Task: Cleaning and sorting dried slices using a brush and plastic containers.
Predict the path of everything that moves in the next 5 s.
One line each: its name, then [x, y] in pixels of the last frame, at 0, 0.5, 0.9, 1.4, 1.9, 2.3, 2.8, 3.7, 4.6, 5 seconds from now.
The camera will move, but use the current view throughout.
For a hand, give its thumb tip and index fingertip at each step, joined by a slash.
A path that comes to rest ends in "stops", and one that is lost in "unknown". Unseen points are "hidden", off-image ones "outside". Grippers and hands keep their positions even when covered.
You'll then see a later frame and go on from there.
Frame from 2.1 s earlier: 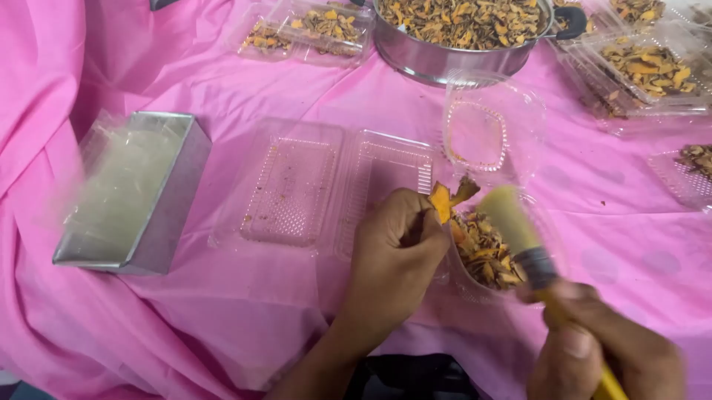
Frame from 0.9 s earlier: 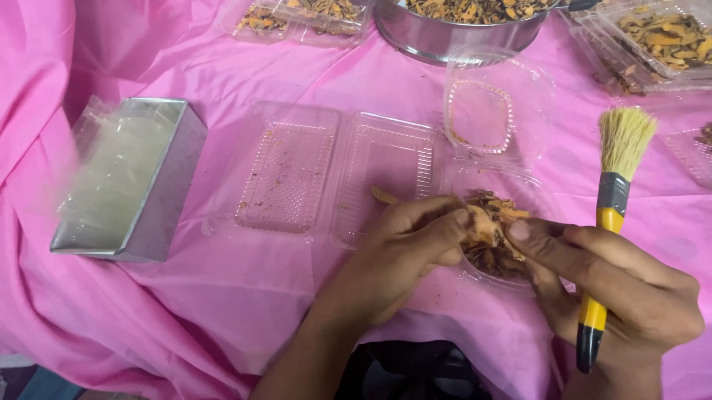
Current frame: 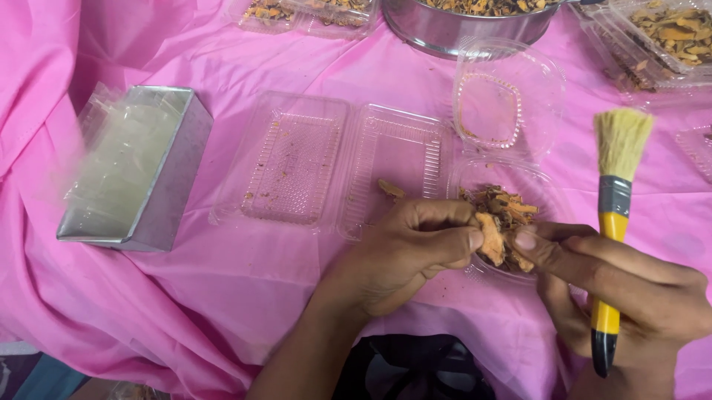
yellow-handled paintbrush: [612, 231] [573, 287] [605, 314] [587, 268] [569, 279] [611, 296] [693, 271] [567, 183] [571, 233] [638, 307]
forked orange dried slice: [492, 238] [465, 215] [444, 198] [430, 192] [430, 191] [461, 191] [461, 179] [415, 176] stops
narrow orange dried slice: hidden hidden hidden hidden hidden hidden hidden hidden [509, 237] [477, 230]
left hand: [480, 234]/[480, 244] [466, 231]/[453, 235] [444, 207]/[427, 225] [427, 200]/[414, 220] [422, 201]/[413, 220] [459, 216]/[449, 231] [448, 229]/[452, 217] [465, 241]/[474, 222] [504, 240]/[511, 253] [468, 243]/[446, 251]
right hand: [535, 258]/[530, 235] [606, 311]/[556, 259] [592, 318]/[550, 283] [584, 272]/[556, 259] [578, 281]/[543, 254] [623, 334]/[568, 283] outside/[669, 248] [545, 231]/[526, 206] [516, 250]/[516, 245] [662, 296]/[615, 319]

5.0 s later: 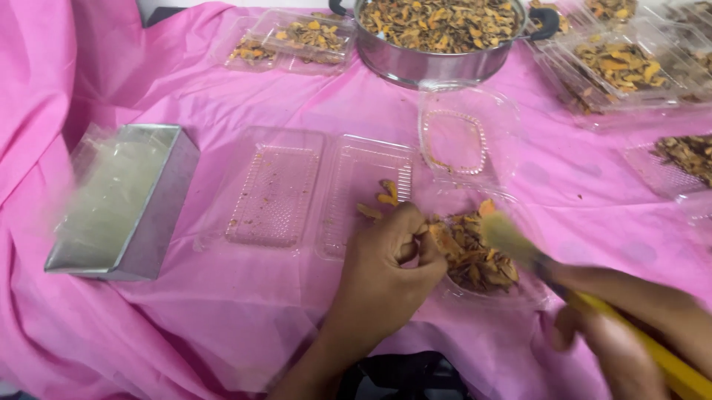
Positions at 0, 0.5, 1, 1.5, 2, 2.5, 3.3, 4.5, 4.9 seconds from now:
yellow-handled paintbrush: [590, 302] [497, 310] [521, 319] [498, 248] [483, 257] [476, 266] [502, 265] [501, 324] [565, 304]
narrow orange dried slice: [441, 238] [443, 243] [445, 249] [447, 255] [439, 281] [425, 277] [458, 241] [404, 202] [405, 211]
left hand: [435, 250]/[413, 257] [435, 248]/[417, 255] [436, 234]/[422, 253] [442, 246]/[419, 267] [435, 257]/[414, 277] [421, 259]/[429, 275] [445, 266]/[442, 270] [401, 215]/[401, 228] [399, 233]/[403, 241]
right hand: [607, 290]/[571, 315] [499, 310]/[485, 291] [518, 323]/[505, 301] [487, 266]/[464, 248] [475, 288]/[452, 261] [463, 286]/[441, 254] [474, 259]/[464, 250] [478, 303]/[455, 277] [530, 291]/[525, 261]

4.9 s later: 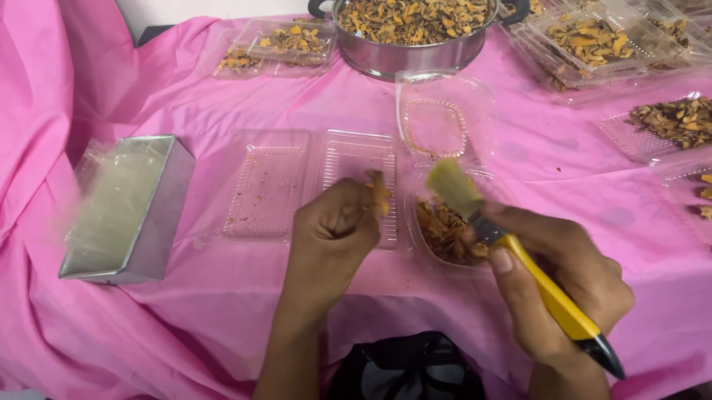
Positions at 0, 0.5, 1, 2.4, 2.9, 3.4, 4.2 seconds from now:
yellow-handled paintbrush: [523, 262] [530, 289] [514, 167] [506, 221] [500, 280] [496, 276] [517, 275]
narrow orange dried slice: [379, 194] [394, 197] hidden hidden hidden hidden hidden
reddish oval dried slice: [467, 190] [467, 190] [468, 190] [435, 214] [419, 207] [402, 200] [401, 201]
left hand: [376, 215]/[378, 221] [389, 217]/[381, 230] [417, 226]/[416, 222] [426, 219]/[433, 222] [407, 223]/[397, 234] [391, 205]/[391, 220] [393, 211]/[380, 232]
right hand: [492, 253]/[487, 228] [496, 273]/[467, 244] [479, 204]/[464, 196] [442, 218]/[449, 213] [491, 283]/[485, 235] [473, 255]/[470, 230] [490, 251]/[480, 227]

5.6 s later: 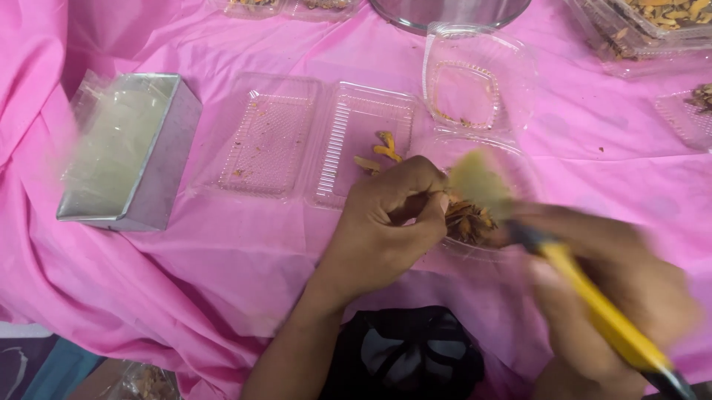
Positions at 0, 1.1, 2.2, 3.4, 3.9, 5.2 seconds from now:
yellow-handled paintbrush: [567, 272] [568, 275] [528, 183] [600, 229] [550, 291] [475, 275]
reddish oval dried slice: [443, 187] [440, 177] [355, 155] stops
broad orange dried slice: hidden hidden hidden [453, 186] hidden [434, 155]
left hand: [435, 210]/[422, 219] [431, 197]/[418, 213] [435, 198]/[433, 203] [435, 217]/[418, 213] [436, 222]/[423, 218] [433, 186]/[413, 192]
right hand: [549, 262]/[546, 223] [537, 258]/[537, 216] [486, 189]/[468, 179] [548, 221]/[559, 179] [535, 274]/[507, 228] [466, 261]/[475, 229]

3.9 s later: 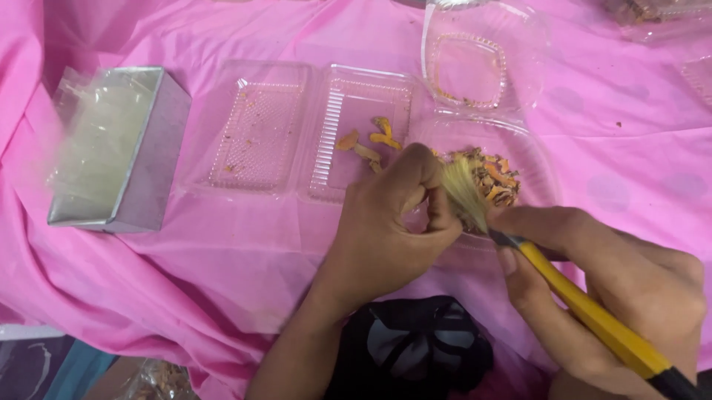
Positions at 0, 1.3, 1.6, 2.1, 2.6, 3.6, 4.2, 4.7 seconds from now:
yellow-handled paintbrush: [562, 287] [479, 269] [499, 283] [570, 274] [553, 296] [554, 223] [594, 239] [579, 278]
broad orange dried slice: hidden [431, 139] [434, 147] [455, 171] [455, 178] [457, 192] [453, 188] [451, 196]
left hand: [436, 211]/[420, 209] [432, 172]/[410, 179] [427, 179]/[412, 186] [437, 197]/[422, 201] [441, 206]/[427, 204] [459, 196]/[454, 200] [437, 197]/[417, 210] [441, 204]/[423, 208]
right hand: [546, 267]/[514, 216] [469, 254]/[478, 219] [481, 255]/[486, 221] [536, 227]/[549, 201] [518, 261]/[524, 222] [497, 196]/[503, 186] [533, 216]/[541, 191] [524, 235]/[521, 213]

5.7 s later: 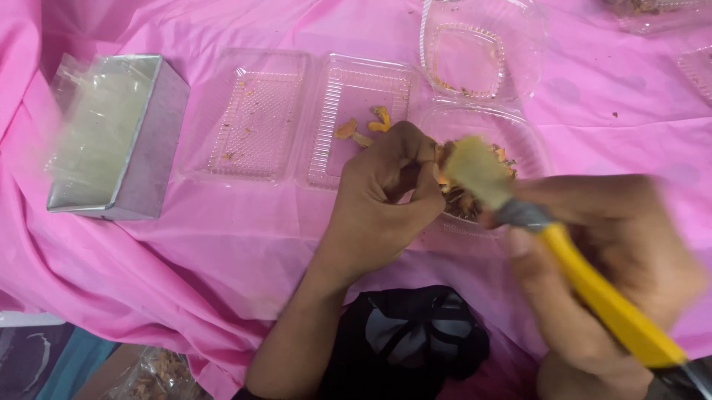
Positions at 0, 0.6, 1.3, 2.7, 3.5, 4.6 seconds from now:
yellow-handled paintbrush: [570, 258] [534, 270] [490, 163] [550, 204] [551, 249] [526, 265]
broad orange dried slice: [443, 167] hidden hidden [365, 145] [365, 145] hidden
small orange dried slice: hidden hidden hidden [470, 177] hidden [426, 148]
left hand: [432, 180]/[421, 181] [433, 177]/[423, 179] [424, 166]/[420, 178] [458, 185]/[469, 182] [430, 201]/[412, 202] [421, 167]/[422, 180]
right hand: [523, 234]/[523, 197] [505, 233]/[508, 201] [484, 200]/[445, 171] [476, 188]/[475, 184] [504, 217]/[517, 185] [469, 236]/[485, 200]

